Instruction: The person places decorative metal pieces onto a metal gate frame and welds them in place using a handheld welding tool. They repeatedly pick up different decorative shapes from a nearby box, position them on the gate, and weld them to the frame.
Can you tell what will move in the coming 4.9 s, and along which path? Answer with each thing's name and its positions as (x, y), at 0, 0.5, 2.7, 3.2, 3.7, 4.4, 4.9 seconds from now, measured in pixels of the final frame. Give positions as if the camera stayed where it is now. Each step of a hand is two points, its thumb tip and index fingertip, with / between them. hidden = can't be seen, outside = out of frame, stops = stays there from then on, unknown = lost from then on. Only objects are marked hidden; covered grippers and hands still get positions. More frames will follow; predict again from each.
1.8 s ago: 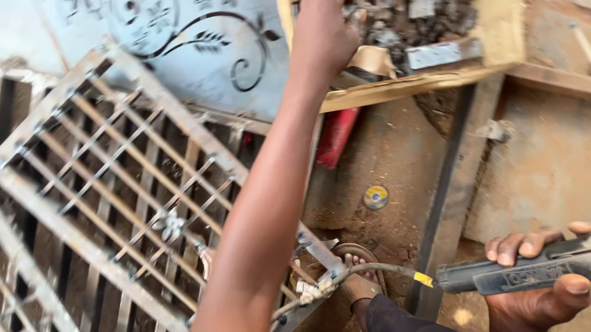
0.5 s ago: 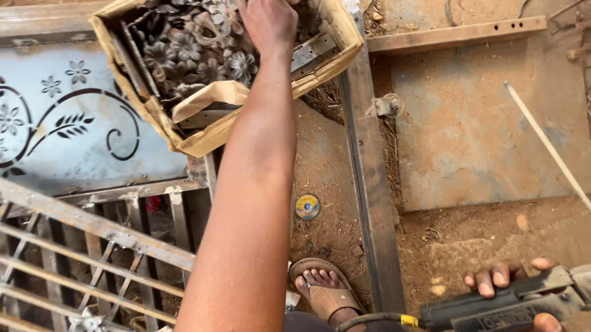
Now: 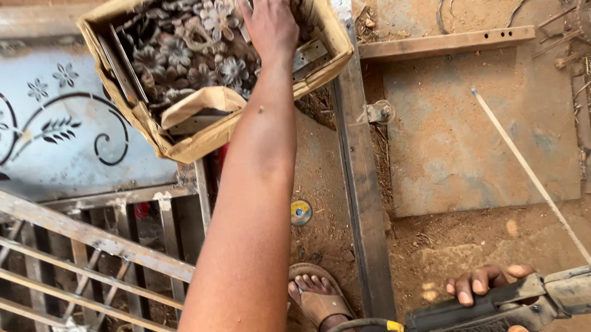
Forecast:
welding electrode holder with rod: (517, 302) (518, 296) hidden (402, 210) (391, 210) (386, 203) (388, 204)
copper-brown metal leaf ornament: hidden hidden (77, 315) (74, 303) (70, 315) (57, 316) (61, 313)
right hand: (509, 271)/(487, 284) (522, 310)/(522, 259) unknown

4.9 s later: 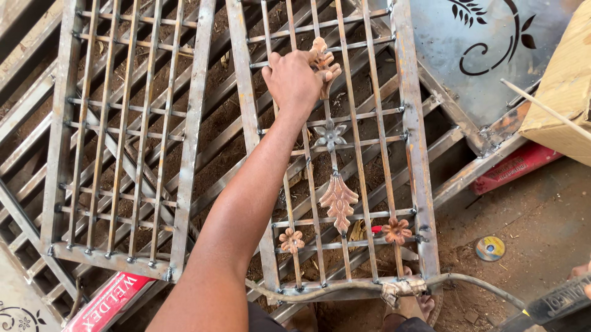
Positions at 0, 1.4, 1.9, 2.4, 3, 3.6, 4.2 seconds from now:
welding electrode holder with rod: (563, 299) (560, 295) (585, 281) outside outside (540, 272) (587, 270)
copper-brown metal leaf ornament: (323, 65) (401, 70) (422, 117) (405, 92) (401, 89) (373, 76) (385, 86)
left hand: (327, 77)/(315, 59) (384, 82)/(391, 71) (404, 116)/(407, 112) (398, 81)/(392, 66) (395, 62)/(384, 58) (366, 85)/(356, 73) (378, 74)/(369, 68)
right hand: (560, 291)/(572, 277) (577, 292)/(588, 283) (577, 284)/outside (565, 275)/outside outside (577, 274)/(561, 269) outside

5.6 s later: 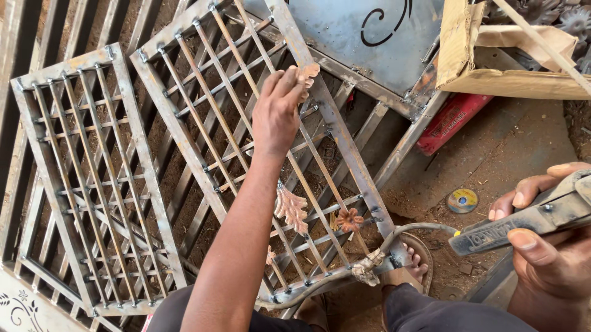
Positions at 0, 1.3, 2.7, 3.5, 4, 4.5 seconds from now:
welding electrode holder with rod: (545, 217) (538, 215) outside outside outside outside
copper-brown metal leaf ornament: (303, 79) (305, 81) outside stops
left hand: (296, 96)/(301, 82) (289, 101)/(297, 92) outside outside outside outside
right hand: (513, 237)/(554, 191) (501, 232)/(537, 193) outside outside outside outside

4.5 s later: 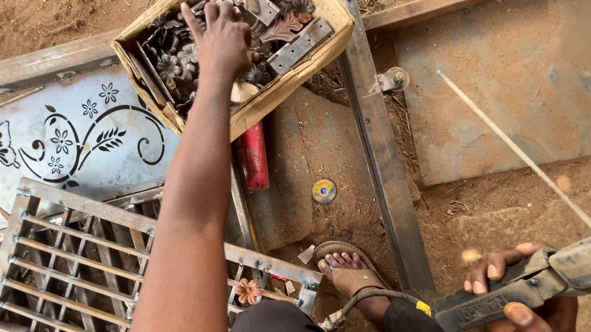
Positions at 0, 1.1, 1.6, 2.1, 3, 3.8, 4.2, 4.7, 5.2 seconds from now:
welding electrode holder with rod: (531, 281) (464, 260) (426, 227) (415, 215) (392, 213) (385, 237) (386, 238) (383, 235) (356, 227)
pale copper metal leaf ornament: hidden (164, 167) (127, 303) (127, 306) (134, 275) (189, 161) (191, 156) (126, 234) (123, 303)
pale copper metal leaf ornament: hidden hidden hidden hidden hidden (196, 161) (198, 156) (174, 187) (174, 187)
left hand: (239, 51)/(244, 51) (140, 163)/(140, 159) (120, 315)/(110, 303) (121, 314)/(112, 320) (111, 291)/(119, 274) (200, 172)/(161, 169) (188, 171)/(168, 160) (111, 251)/(115, 250) (116, 323)/(112, 320)
right hand: (505, 296)/(523, 250) (469, 253)/(465, 217) (411, 216)/(404, 195) (411, 210)/(405, 194) (394, 213)/(390, 196) (376, 266)/(381, 216) (374, 269)/(382, 218) (379, 256)/(379, 210) (356, 231)/(353, 206)

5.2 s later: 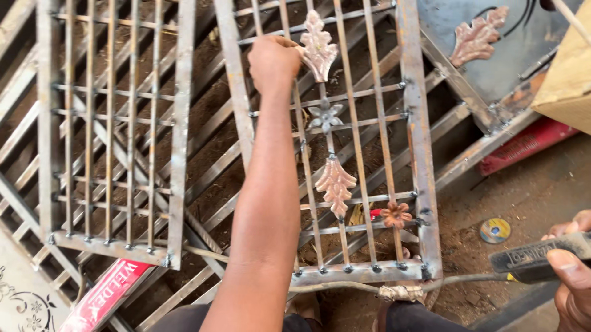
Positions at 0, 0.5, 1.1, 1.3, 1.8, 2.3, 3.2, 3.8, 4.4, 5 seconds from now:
welding electrode holder with rod: (552, 258) (544, 254) (547, 252) (548, 241) (543, 231) (466, 205) (420, 186) (427, 189) stops
pale copper metal leaf ornament: (317, 46) (310, 45) (314, 42) (314, 38) (310, 34) (312, 35) stops
left hand: (296, 51)/(294, 45) (285, 49)/(291, 43) (288, 47)/(293, 41) (290, 48)/(290, 42) (289, 49)/(283, 39) (291, 48)/(287, 40) stops
right hand: (555, 262)/(577, 247) (566, 250)/(565, 243) (558, 251)/(569, 241) (543, 245)/(568, 231) (524, 235)/(571, 200) (434, 237)/(477, 177) (401, 222)/(436, 154) (406, 224)/(441, 158) stops

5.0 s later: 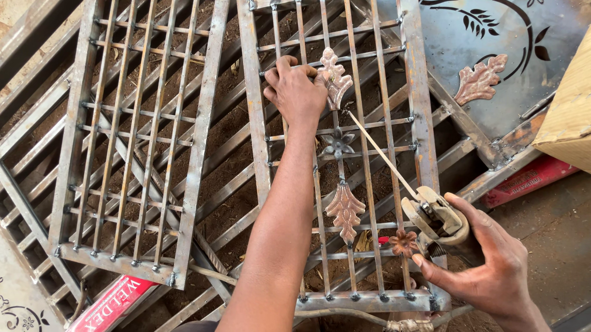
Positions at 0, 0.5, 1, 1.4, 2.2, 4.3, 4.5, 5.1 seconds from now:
welding electrode holder with rod: (440, 222) (427, 221) (419, 219) (422, 217) (420, 216) (436, 209) (437, 210) (433, 206)
left hand: (322, 83)/(314, 79) (321, 83)/(316, 79) (323, 83)/(318, 80) (322, 82)/(317, 80) (318, 83)/(317, 81) (312, 75)/(304, 73) (313, 82)/(313, 76) (315, 81)/(312, 76)
right hand: (419, 258)/(455, 194) (407, 257)/(440, 192) (399, 253)/(431, 188) (401, 253)/(434, 189) (401, 253)/(433, 189) (412, 247)/(451, 185) (412, 243)/(449, 183) (411, 242)/(446, 180)

